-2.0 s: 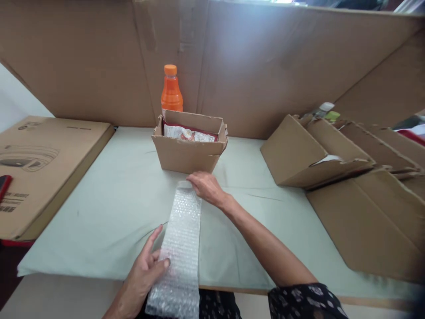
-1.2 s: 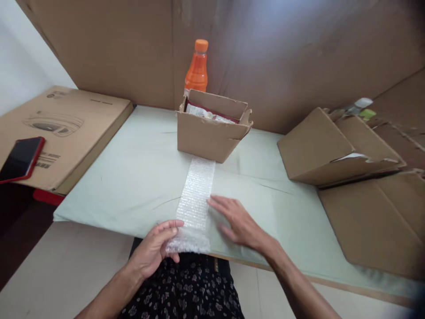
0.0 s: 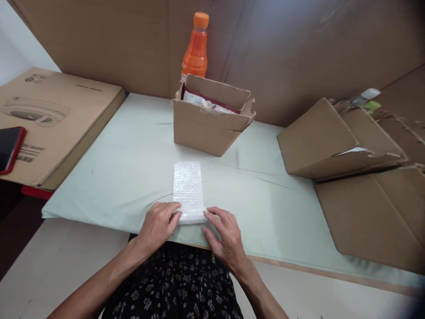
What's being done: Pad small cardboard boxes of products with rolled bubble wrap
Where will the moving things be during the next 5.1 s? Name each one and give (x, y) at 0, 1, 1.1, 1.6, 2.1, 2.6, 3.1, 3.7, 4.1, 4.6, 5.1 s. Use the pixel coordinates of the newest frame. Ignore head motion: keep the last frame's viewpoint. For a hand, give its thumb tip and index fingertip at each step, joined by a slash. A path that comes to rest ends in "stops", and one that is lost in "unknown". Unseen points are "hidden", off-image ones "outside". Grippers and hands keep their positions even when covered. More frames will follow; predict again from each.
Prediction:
small cardboard box with snack bags: (211, 119) (211, 119) (211, 119) (211, 119) (217, 113) (215, 117) (216, 108) (231, 146) (259, 169) (366, 221) (374, 221)
bubble wrap strip: (189, 195) (181, 201) (180, 198) (185, 216) (263, 109) (207, 107) (207, 109) (207, 109) (207, 109) hidden hidden
left hand: (180, 212)/(183, 208) (174, 207)/(175, 197) (170, 204)/(168, 194) (180, 213)/(177, 194) (196, 116)/(204, 114) (192, 130)/(202, 130) (180, 125)/(175, 101) (195, 155)/(188, 143) (221, 176)/(214, 160) (306, 222)/(307, 196) (281, 229)/(298, 219)
right hand: (205, 223)/(201, 211) (191, 219)/(186, 205) (189, 213)/(183, 202) (191, 220)/(188, 209) (269, 130)/(265, 126) (216, 114)/(214, 113) (262, 101)/(260, 101) (245, 168)/(246, 167) (274, 205)/(274, 201) (316, 253)/(326, 250) (308, 250)/(326, 246)

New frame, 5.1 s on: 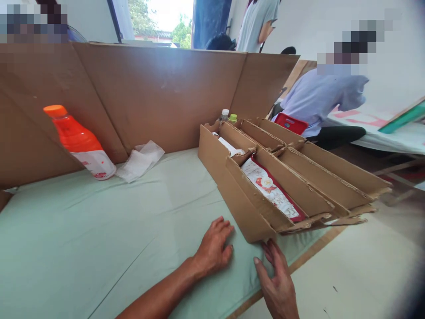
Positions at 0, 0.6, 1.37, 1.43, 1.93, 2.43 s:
bubble wrap strip: hidden hidden (278, 188) (277, 191) (203, 142) (155, 163)
bubble wrap sheet: hidden hidden hidden hidden (290, 155) (184, 153)
left hand: (228, 251)/(235, 228) (216, 296)/(227, 283) (261, 191)/(261, 185) (256, 195)/(259, 191) (214, 145)/(209, 147) (165, 152)/(164, 149)
right hand: (256, 255)/(265, 238) (250, 258)/(242, 247) (291, 189)/(279, 182) (290, 188)/(282, 185) (286, 141)/(290, 147) (306, 146)/(298, 148)

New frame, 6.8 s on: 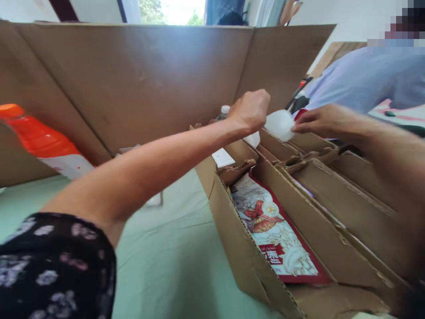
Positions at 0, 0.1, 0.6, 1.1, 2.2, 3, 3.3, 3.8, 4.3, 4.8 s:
small cardboard box with snack bags: (286, 244) (286, 244) (286, 244) (286, 244) (286, 244) (286, 244) (286, 244) (286, 244) (252, 216) (65, 304)
bubble wrap strip: hidden (114, 204) (114, 204) (114, 204) (108, 196) (111, 178) (117, 185) (117, 185) (117, 185) hidden
bubble wrap roll: (154, 198) (154, 198) (154, 198) (154, 198) (154, 198) (141, 171) (141, 170) (137, 178) (137, 178) hidden
bubble wrap strip: (252, 137) (249, 130) (125, 170) (114, 167) stops
bubble wrap strip: (280, 125) (280, 104) (162, 151) (181, 152) (146, 148) (154, 156) stops
left hand: (247, 110)/(256, 115) (226, 100)/(238, 105) (82, 184)/(94, 178) (99, 230)/(103, 205) (95, 216)/(95, 197) (121, 186)/(121, 177) (107, 211)/(108, 197) (105, 247)/(108, 232) outside outside
right hand: (291, 127)/(295, 131) (294, 104)/(300, 110) (155, 124)/(160, 128) (189, 137)/(189, 135) (135, 132)/(136, 132) (132, 186)/(133, 180) (132, 185)/(133, 174) (108, 274)/(109, 253) (224, 221)/(244, 237) outside

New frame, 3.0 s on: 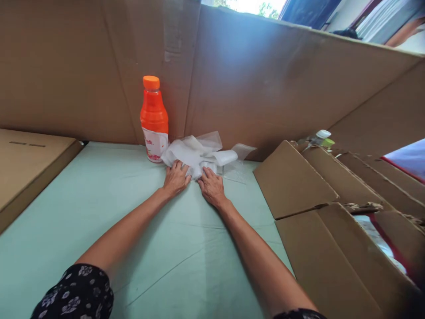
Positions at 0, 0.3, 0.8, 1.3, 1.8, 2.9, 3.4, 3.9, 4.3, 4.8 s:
small cardboard box with snack bags: (345, 261) (345, 261) (345, 261) (345, 257) (209, 263) (179, 208) (178, 208) (178, 208) (174, 211) (180, 191)
bubble wrap strip: (181, 166) (184, 174) (184, 174) (184, 174) hidden hidden hidden hidden hidden hidden
bubble wrap strip: (182, 153) (182, 153) (182, 153) (182, 153) (182, 153) (182, 153) (174, 158) (202, 204) (253, 289) (253, 289)
left hand: (189, 177)/(189, 168) (181, 199)/(181, 185) (179, 233)/(179, 218) outside outside/(94, 295) (141, 238)/(133, 228) unknown
right hand: (199, 181)/(198, 174) (200, 180)/(201, 169) (185, 261)/(183, 240) (358, 274)/(388, 303) outside (226, 221)/(219, 209) (170, 152)/(170, 145) unknown

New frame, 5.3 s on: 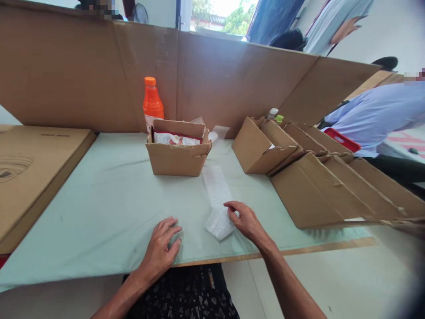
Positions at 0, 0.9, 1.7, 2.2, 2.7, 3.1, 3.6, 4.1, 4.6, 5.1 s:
small cardboard box with snack bags: (178, 151) (178, 151) (178, 151) (178, 151) (178, 151) (178, 151) (178, 151) (178, 151) (182, 143) (180, 141)
bubble wrap strip: (218, 202) (186, 234) (178, 220) (177, 215) (175, 213) (178, 221) (175, 233) (178, 241) (200, 127) (175, 158)
left hand: (175, 239)/(182, 230) (169, 269)/(171, 238) (168, 235)/(169, 221) (166, 253)/(172, 232) (165, 237)/(167, 225) (165, 231)/(167, 223) (166, 234)/(163, 223) (170, 230)/(168, 224) (163, 151)/(170, 149) (161, 153)/(166, 143)
right hand: (232, 209)/(225, 201) (195, 228)/(193, 213) (191, 228)/(193, 211) (184, 247)/(177, 243) (184, 242)/(177, 235) (185, 236)/(181, 225) (180, 234)/(176, 230) (181, 233)/(178, 228) (201, 122)/(201, 120) (179, 144)/(181, 143)

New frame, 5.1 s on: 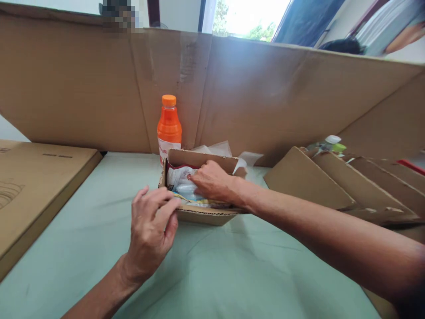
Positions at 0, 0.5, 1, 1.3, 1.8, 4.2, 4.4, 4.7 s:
small cardboard box with snack bags: (201, 191) (200, 190) (191, 236) (168, 238) outside (64, 145) stops
small cardboard box with white carton: (315, 182) (315, 182) (315, 182) (315, 182) (315, 182) (197, 259) (187, 234) (185, 210)
bubble wrap strip: (187, 188) (181, 222) (181, 222) (181, 222) (181, 222) hidden hidden hidden
left hand: (171, 209)/(180, 200) (167, 212)/(155, 190) (162, 307)/(144, 273) (133, 311)/(109, 274) outside (165, 302)/(155, 261) (163, 264)/(152, 242) (169, 239)/(157, 229)
right hand: (197, 184)/(199, 183) (231, 219)/(232, 203) (237, 258)/(234, 231) (195, 256)/(195, 227) (49, 174)/(61, 145) outside/(277, 298) (241, 292)/(231, 265) (247, 221)/(237, 208)

